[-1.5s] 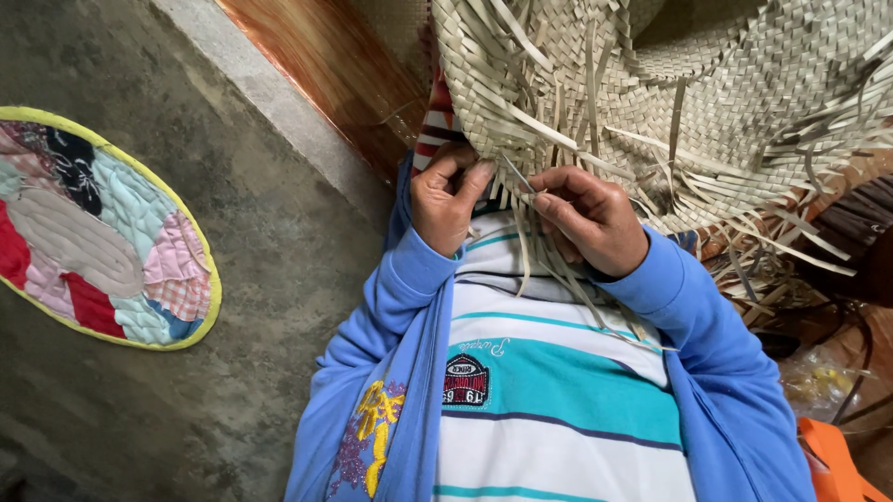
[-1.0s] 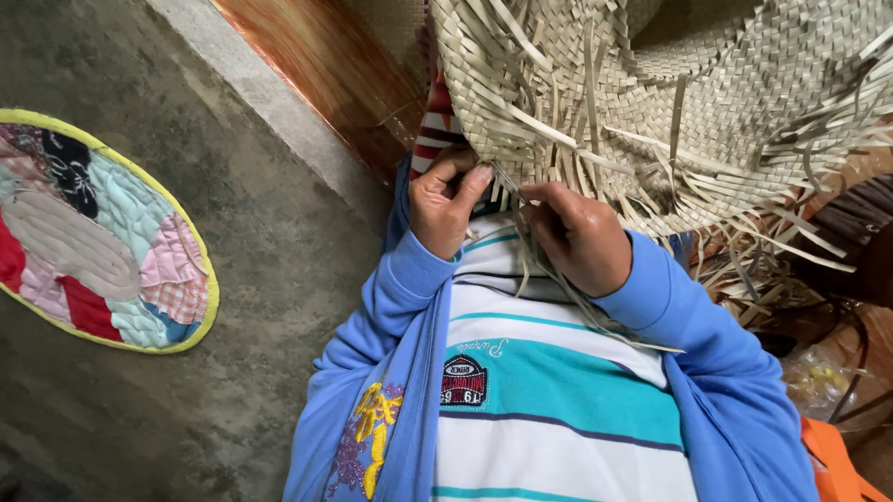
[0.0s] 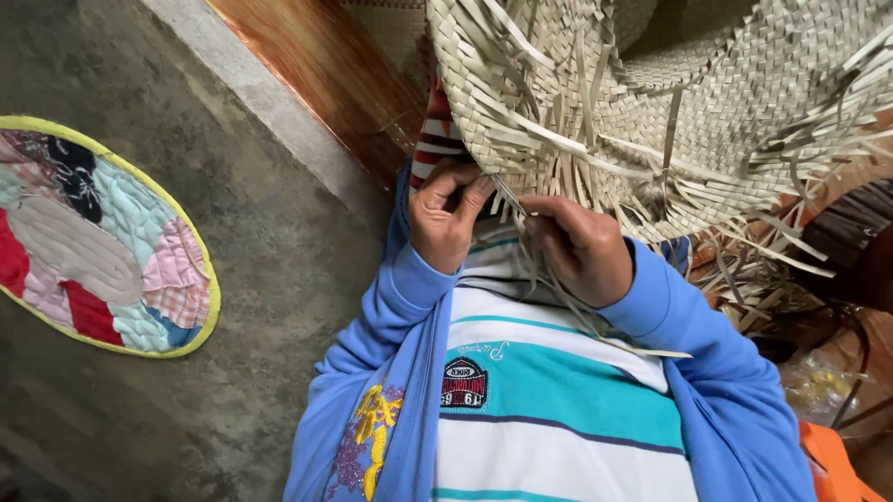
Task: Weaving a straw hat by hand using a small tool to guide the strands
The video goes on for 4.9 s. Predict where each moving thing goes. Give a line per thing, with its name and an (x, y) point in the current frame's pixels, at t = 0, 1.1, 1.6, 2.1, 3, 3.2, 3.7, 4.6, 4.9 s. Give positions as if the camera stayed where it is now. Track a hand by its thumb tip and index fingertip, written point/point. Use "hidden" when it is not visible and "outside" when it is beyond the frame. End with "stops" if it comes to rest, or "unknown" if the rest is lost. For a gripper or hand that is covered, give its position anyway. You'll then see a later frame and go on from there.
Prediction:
woven straw hat: (645, 106) (631, 93) (631, 102) (633, 108) (633, 117) stops
right hand: (537, 220)/(518, 201) (535, 212)/(531, 202) (529, 219)/(523, 207) (527, 225)/(521, 217) (520, 230)/(519, 217) (515, 223)/(516, 213) (525, 233)/(526, 224) (533, 229)/(530, 224) (538, 233)/(532, 227)

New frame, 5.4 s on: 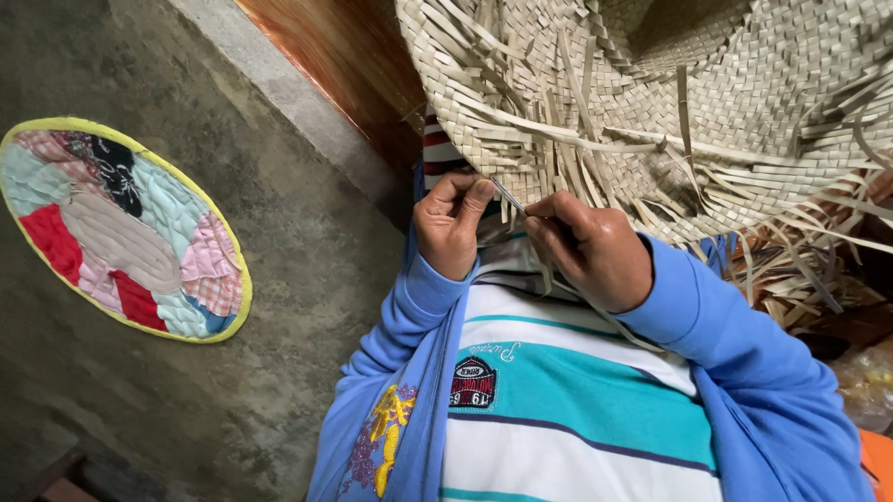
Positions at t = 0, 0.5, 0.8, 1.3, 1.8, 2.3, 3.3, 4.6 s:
left hand: (492, 183)/(493, 191) (490, 183)/(493, 190) (491, 183)/(493, 191) (483, 180)/(483, 179) (482, 183)/(484, 180) (481, 185)/(486, 181) (472, 173)/(480, 192) (472, 172)/(482, 189)
right hand: (533, 229)/(530, 222) (533, 219)/(529, 212) (530, 211)/(528, 209) (527, 221)/(530, 217) (527, 225)/(528, 219) (532, 228)/(533, 223) (525, 217)/(523, 208) (524, 214)/(523, 209)

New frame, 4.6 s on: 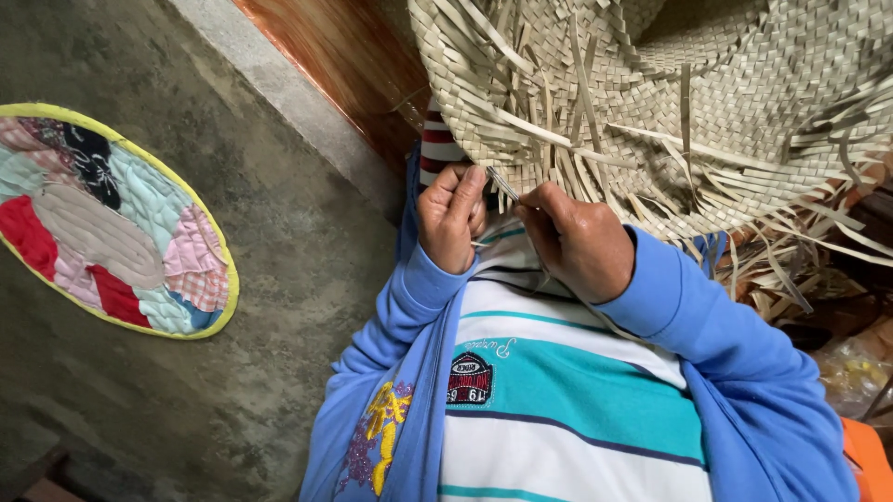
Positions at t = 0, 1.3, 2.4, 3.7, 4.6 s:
left hand: (474, 168)/(484, 186) (480, 161)/(485, 188) (481, 180)/(485, 186) (487, 183)/(490, 183) (468, 197)/(472, 193)
right hand: (528, 212)/(527, 207) (567, 184)/(549, 178) (553, 189)/(538, 191) (545, 182)/(530, 181) (528, 177)/(524, 174)

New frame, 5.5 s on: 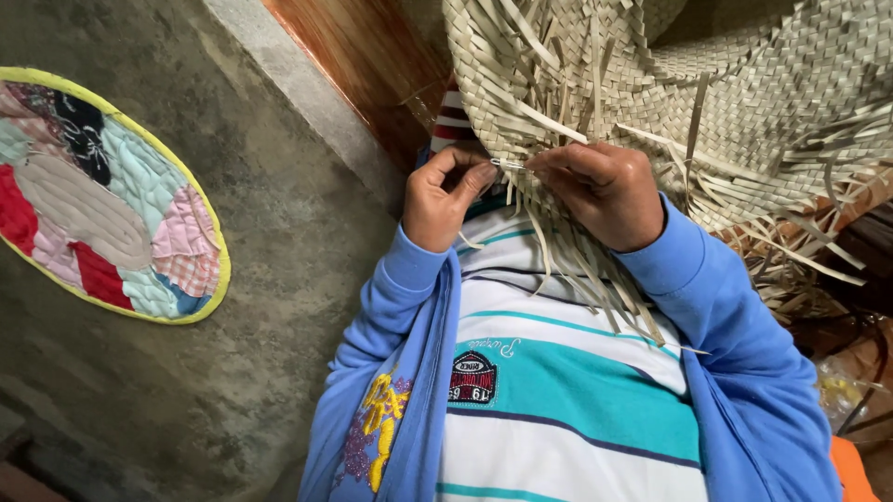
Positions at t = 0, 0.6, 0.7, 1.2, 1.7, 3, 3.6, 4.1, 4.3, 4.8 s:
small metal weaving tool: (509, 163) (511, 164) (511, 165) (514, 165) (510, 165) (530, 166) (512, 165) stops
left hand: (491, 166)/(492, 167) (500, 164)/(491, 161) (497, 162)/(482, 154) (514, 154)/(496, 169) (498, 174)/(472, 143) (498, 165)/(478, 154) (495, 177)/(477, 148) (494, 173)/(500, 174) (492, 166)/(493, 159) (507, 183)/(501, 174)
right hand: (544, 171)/(536, 164) (541, 171)/(537, 165) (540, 171)/(536, 165) (541, 172)/(531, 167) (541, 169)/(535, 165) (565, 175)/(555, 175) (549, 172)/(542, 171) stops

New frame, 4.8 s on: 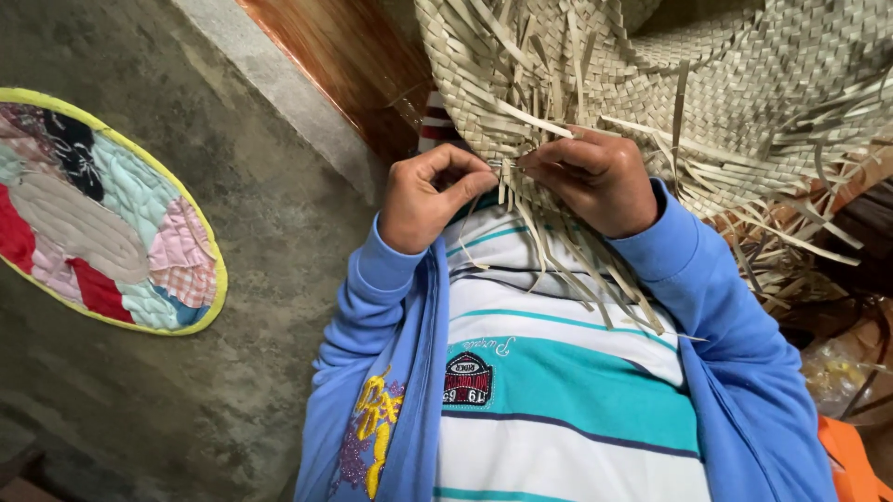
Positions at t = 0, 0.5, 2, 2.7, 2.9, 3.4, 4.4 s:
left hand: (494, 181)/(488, 172) (491, 175)/(488, 167) (468, 170)/(480, 171) (479, 153)/(454, 136) (506, 157)/(453, 115) (493, 154)/(482, 143) (456, 144)/(459, 145)
right hand: (533, 171)/(535, 166) (532, 171)/(537, 165) (528, 168)/(530, 167) (537, 164)/(524, 165) (536, 169)/(520, 166) (545, 178)/(535, 169) (670, 146)/(663, 138)

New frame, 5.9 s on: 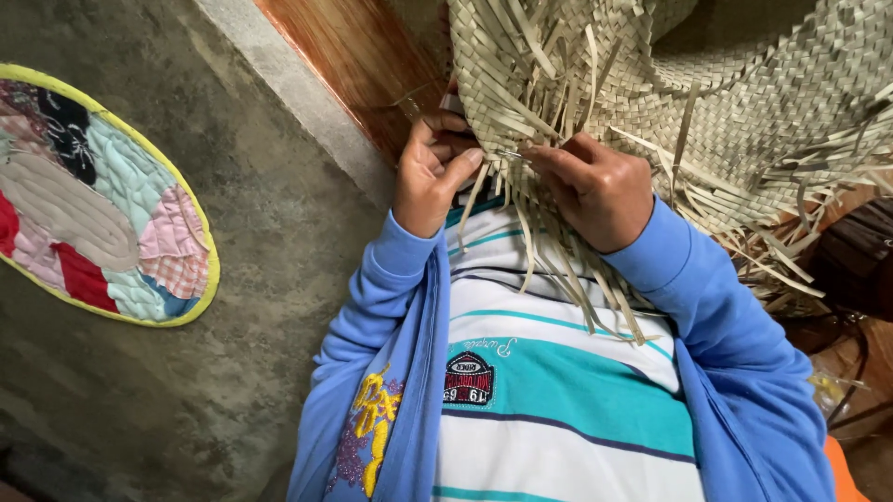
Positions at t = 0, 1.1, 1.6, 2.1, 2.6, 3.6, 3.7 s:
woven straw hat: (661, 109) (669, 111) (668, 112) (670, 114) (668, 108) (682, 95) (683, 92)
small metal weaving tool: (511, 152) (508, 169) (520, 165) (528, 181) (495, 185) stops
left hand: (477, 152)/(458, 127) (492, 176)/(497, 167) (489, 168)/(490, 160) (490, 151)/(488, 167) stops
right hand: (543, 163)/(532, 156) (534, 172)/(536, 150) (532, 171)/(552, 150) (530, 177)/(527, 167) (509, 184)/(510, 165) stops

